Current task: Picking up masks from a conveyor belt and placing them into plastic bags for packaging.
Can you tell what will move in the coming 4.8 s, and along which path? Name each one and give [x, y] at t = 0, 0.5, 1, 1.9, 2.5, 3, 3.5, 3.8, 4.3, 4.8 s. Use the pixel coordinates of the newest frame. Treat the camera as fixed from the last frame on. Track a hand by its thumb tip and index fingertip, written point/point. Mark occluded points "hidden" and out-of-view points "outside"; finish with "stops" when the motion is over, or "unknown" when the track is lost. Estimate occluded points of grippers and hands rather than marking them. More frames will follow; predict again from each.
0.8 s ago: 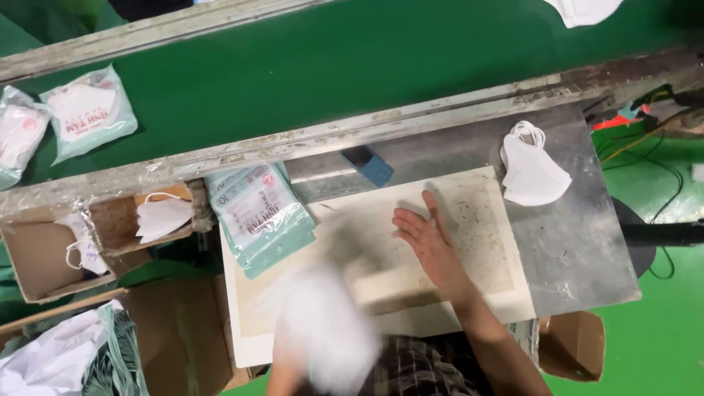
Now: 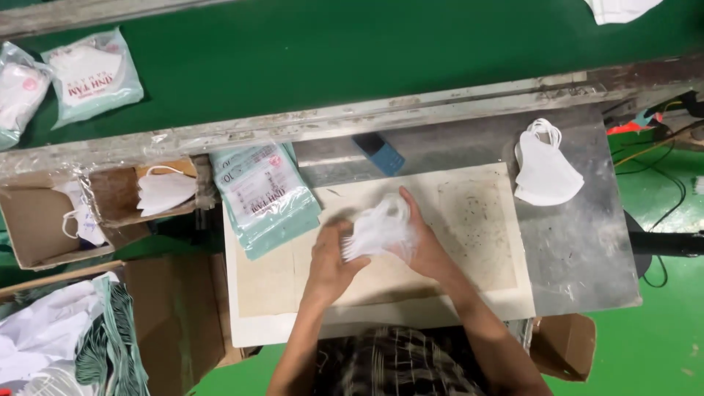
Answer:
stack of white face masks: [380, 229] [370, 232] [350, 238] [379, 248] [328, 246] [337, 260] [350, 281] [347, 286] [284, 270] [232, 257]
green-edged printed plastic bag: [267, 198] [267, 198] [264, 193] [349, 199] [316, 243] [367, 284] [346, 278] [344, 282] [304, 285] [223, 257]
left hand: [359, 256]/[351, 228] [371, 246]/[366, 229] [272, 228]/[270, 223] [340, 260]/[323, 245] [357, 258]/[350, 243] [354, 287]/[349, 273] [325, 272]/[324, 261] [324, 282]/[324, 270] [273, 293]/[264, 283] [155, 313]/[110, 306]
right hand: [385, 250]/[398, 191] [391, 232]/[385, 223] [361, 225]/[355, 213] [388, 229]/[383, 226] [371, 251]/[367, 232] [380, 285]/[374, 284] [395, 252]/[394, 247] [385, 247]/[381, 241] [316, 246]/[313, 240] [260, 194]/[258, 187]

